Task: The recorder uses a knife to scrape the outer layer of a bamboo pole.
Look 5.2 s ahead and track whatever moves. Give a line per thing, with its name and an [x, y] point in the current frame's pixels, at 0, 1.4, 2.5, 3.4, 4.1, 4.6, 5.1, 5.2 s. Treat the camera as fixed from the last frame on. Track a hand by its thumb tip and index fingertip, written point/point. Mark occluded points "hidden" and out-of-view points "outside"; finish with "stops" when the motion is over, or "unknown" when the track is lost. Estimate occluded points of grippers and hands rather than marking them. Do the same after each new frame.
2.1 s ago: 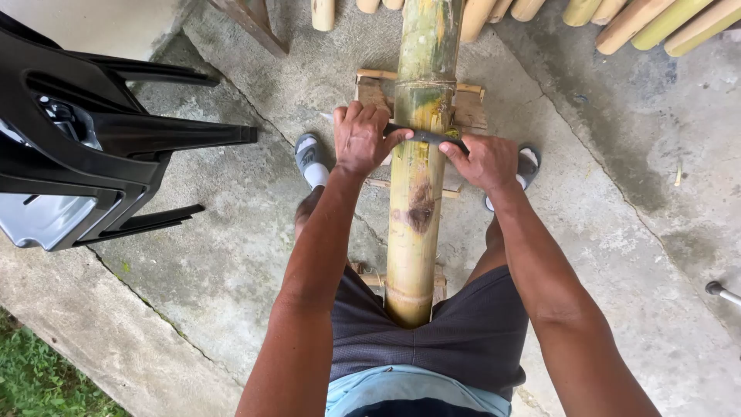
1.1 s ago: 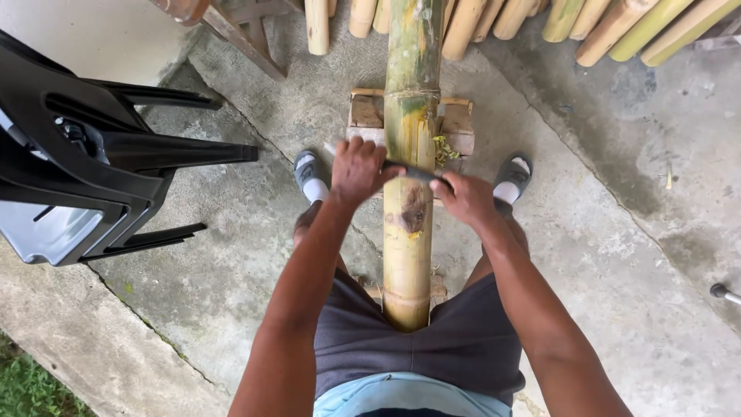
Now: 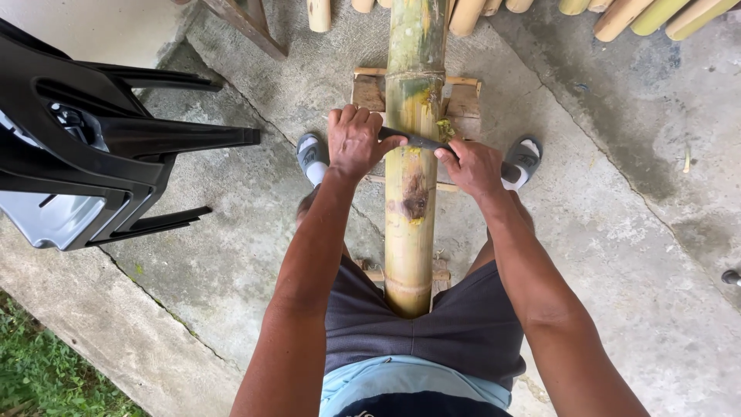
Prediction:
long knife with dark handle: [423, 142] [428, 140] [428, 198] [427, 187] [427, 138] [427, 138] [435, 171] [431, 122]
left hand: [407, 144]/[375, 131] [412, 141]/[382, 127] [414, 198]/[387, 190] [418, 188]/[403, 167] [409, 138]/[377, 133] [413, 136]/[384, 127] [416, 168]/[389, 159] [411, 123]/[383, 116]
right hand: [435, 151]/[456, 157] [435, 150]/[456, 156] [439, 202]/[458, 209] [439, 199]/[450, 208] [439, 147]/[460, 160] [441, 150]/[462, 159] [449, 177]/[468, 187] [443, 133]/[466, 146]

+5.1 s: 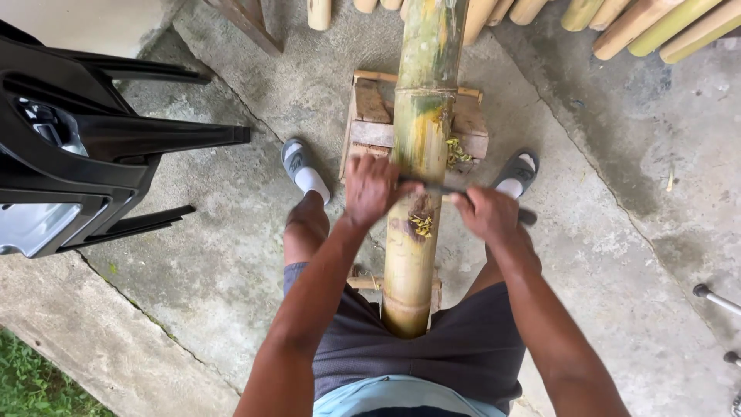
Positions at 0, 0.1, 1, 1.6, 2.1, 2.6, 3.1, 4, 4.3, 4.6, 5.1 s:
long knife with dark handle: [440, 190] [438, 140] [437, 221] [435, 167] [433, 175] [435, 184] [436, 193] [436, 174] [438, 209] [438, 214] [432, 105]
left hand: [422, 187]/[394, 176] [419, 141]/[389, 131] [417, 223]/[387, 218] [415, 168]/[384, 160] [413, 181]/[383, 174] [418, 186]/[387, 177] [420, 193]/[390, 183] [425, 176]/[400, 157] [426, 206]/[405, 190] [428, 215]/[410, 195] [411, 111]/[377, 100]
right hand: [453, 195]/[471, 207] [449, 151]/[471, 165] [447, 226]/[470, 233] [445, 172]/[467, 184] [443, 183]/[463, 188] [446, 187]/[464, 192] [446, 200]/[465, 211] [447, 186]/[464, 194] [448, 214]/[464, 224] [446, 222]/[459, 233] [442, 114]/[461, 116]

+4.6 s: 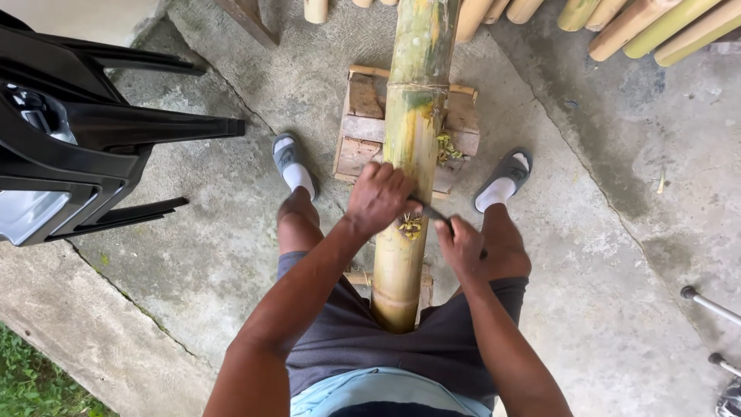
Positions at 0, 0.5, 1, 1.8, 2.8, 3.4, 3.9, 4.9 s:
long knife with dark handle: [431, 212] [428, 104] [433, 181] [427, 96] [434, 181] [429, 122] [430, 190] [428, 144]
left hand: [421, 211]/[404, 191] [407, 109]/[375, 97] [417, 184]/[389, 171] [404, 100]/[371, 88] [409, 180]/[388, 172] [407, 125]/[378, 114] [406, 190]/[377, 183] [406, 148]/[376, 137]
right hand: [439, 221]/[451, 232] [438, 113]/[455, 116] [445, 191]/[464, 196] [432, 104]/[454, 106] [443, 188]/[466, 197] [439, 131]/[463, 145] [439, 197]/[460, 208] [437, 153]/[461, 162]

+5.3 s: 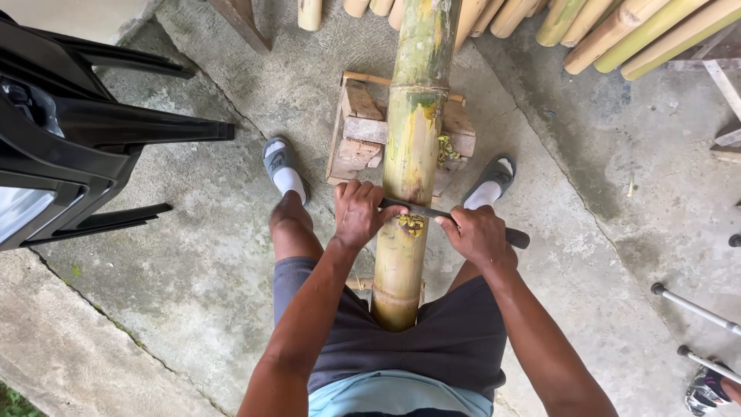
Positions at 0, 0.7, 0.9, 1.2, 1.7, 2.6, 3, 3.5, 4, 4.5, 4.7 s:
long knife with dark handle: [430, 212] [433, 97] [431, 105] [430, 142] [435, 156] [426, 190] [424, 199] [422, 208] [428, 190] [428, 193] [432, 161]
left hand: [407, 211]/[379, 200] [411, 97]/[378, 80] [411, 103]/[379, 87] [411, 142]/[382, 123] [413, 153]/[384, 139] [405, 187]/[374, 177] [402, 196]/[373, 186] [399, 199]/[370, 191] [407, 184]/[378, 178] [408, 192]/[379, 185] [420, 156]/[391, 144]
right hand: [437, 217]/[458, 225] [442, 106]/[459, 109] [442, 117]/[458, 123] [438, 153]/[458, 163] [443, 158]/[460, 166] [436, 195]/[451, 204] [432, 205]/[448, 210] [431, 205]/[448, 214] [438, 194]/[456, 201] [437, 196]/[455, 204] [440, 167]/[457, 176]

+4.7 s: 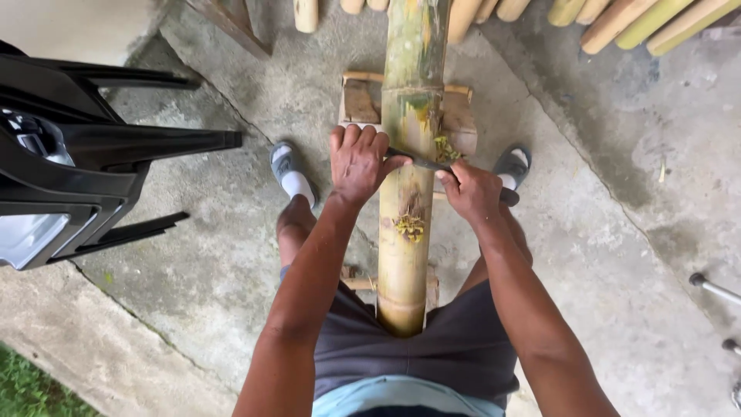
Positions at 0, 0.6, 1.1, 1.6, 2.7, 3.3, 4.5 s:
long knife with dark handle: [426, 163] [423, 200] [424, 110] [420, 126] [421, 109] [422, 209] [422, 169]
left hand: [411, 161]/[381, 150] [412, 200]/[384, 191] [396, 114]/[364, 106] [393, 132]/[364, 121] [395, 113]/[363, 101] [392, 211]/[366, 206] [391, 180]/[364, 177]
right hand: [435, 169]/[455, 176] [437, 207]/[452, 216] [431, 117]/[453, 126] [426, 133]/[448, 134] [427, 115]/[449, 116] [425, 213]/[447, 216] [424, 186]/[447, 194]

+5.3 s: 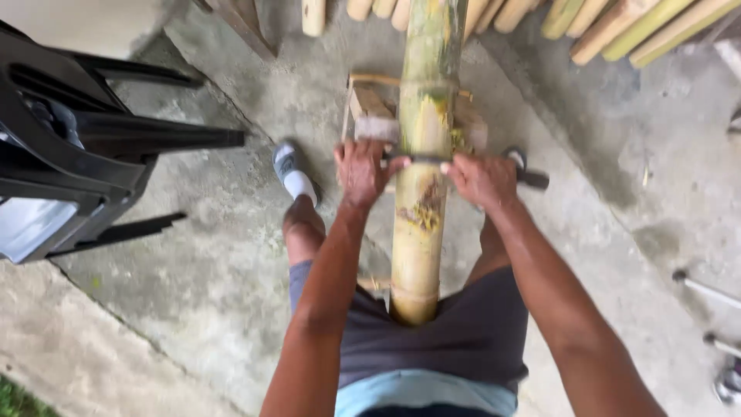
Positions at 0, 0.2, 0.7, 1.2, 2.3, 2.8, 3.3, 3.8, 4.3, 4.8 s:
long knife with dark handle: [437, 160] [435, 188] [434, 188] [435, 173] [430, 179] [427, 156] [434, 156] [433, 163] [434, 123] [434, 169]
left hand: [409, 166]/[380, 163] [409, 181]/[380, 171] [408, 190]/[378, 181] [409, 177]/[379, 170] [400, 182]/[369, 176] [393, 161]/[365, 160] [410, 156]/[377, 157] [411, 162]/[380, 160] [414, 126]/[380, 124] [420, 167]/[389, 162]
right hand: [441, 163]/[462, 167] [443, 183]/[461, 187] [440, 194]/[460, 199] [442, 177]/[462, 183] [434, 184]/[453, 189] [433, 160]/[447, 168] [447, 159]/[462, 169] [444, 169]/[462, 176] [445, 133]/[463, 139] [444, 175]/[460, 181]

